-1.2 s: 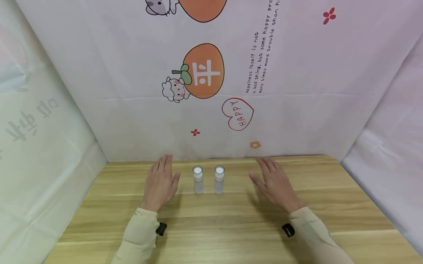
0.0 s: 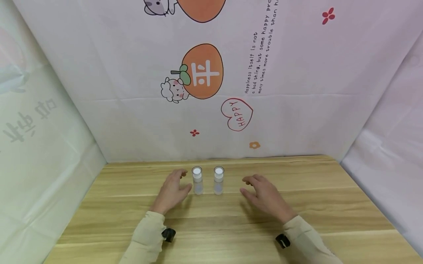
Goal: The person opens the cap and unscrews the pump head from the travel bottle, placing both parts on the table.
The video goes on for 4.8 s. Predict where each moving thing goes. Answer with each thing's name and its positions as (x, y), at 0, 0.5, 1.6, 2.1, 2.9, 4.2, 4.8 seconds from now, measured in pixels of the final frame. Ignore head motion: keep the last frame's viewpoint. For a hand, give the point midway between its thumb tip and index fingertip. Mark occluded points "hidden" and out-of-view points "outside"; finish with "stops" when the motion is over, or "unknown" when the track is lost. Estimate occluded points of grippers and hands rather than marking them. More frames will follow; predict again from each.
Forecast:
clear travel bottle: (198, 188) (198, 188) (198, 187) (197, 186) (201, 191) (210, 197) (211, 198)
clear plastic cap: (197, 173) (197, 173) (197, 173) (201, 175) (215, 185) (228, 194) (229, 195)
white pump head: (197, 175) (197, 175) (197, 175) (200, 176) (213, 185) (225, 194) (226, 195)
left hand: (194, 178) (199, 181) (204, 181) (205, 182) (212, 191) (220, 197) (220, 199)
right hand: (246, 186) (241, 191) (233, 196) (232, 196) (230, 196) (226, 197) (226, 197)

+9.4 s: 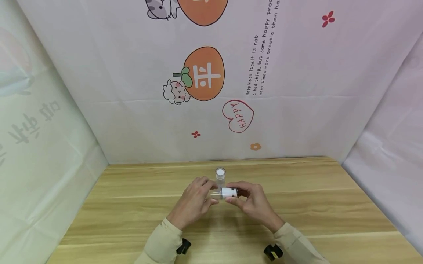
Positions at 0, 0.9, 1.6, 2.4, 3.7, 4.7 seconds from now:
clear plastic cap: (232, 192) (231, 192) (232, 191) (231, 191) (238, 189) (251, 188)
right hand: (229, 194) (229, 193) (230, 193) (229, 193) (236, 190) (251, 187)

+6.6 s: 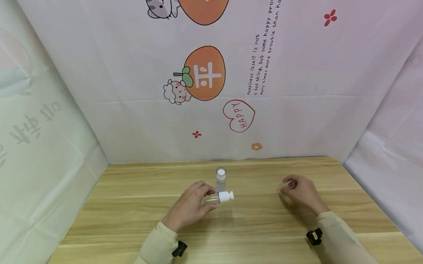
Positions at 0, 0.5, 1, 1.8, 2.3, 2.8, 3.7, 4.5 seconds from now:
clear plastic cap: (288, 187) (297, 184) stops
right hand: (285, 186) (296, 183) (300, 183) (299, 184) (300, 183) (302, 182) (294, 181) (270, 188)

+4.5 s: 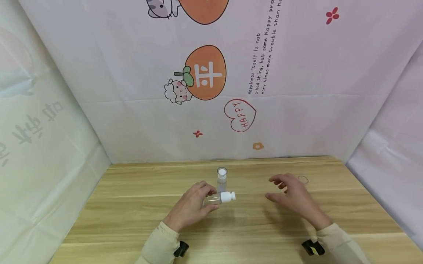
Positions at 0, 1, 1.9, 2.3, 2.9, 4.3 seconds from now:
right hand: (272, 188) (245, 197) (235, 200) stops

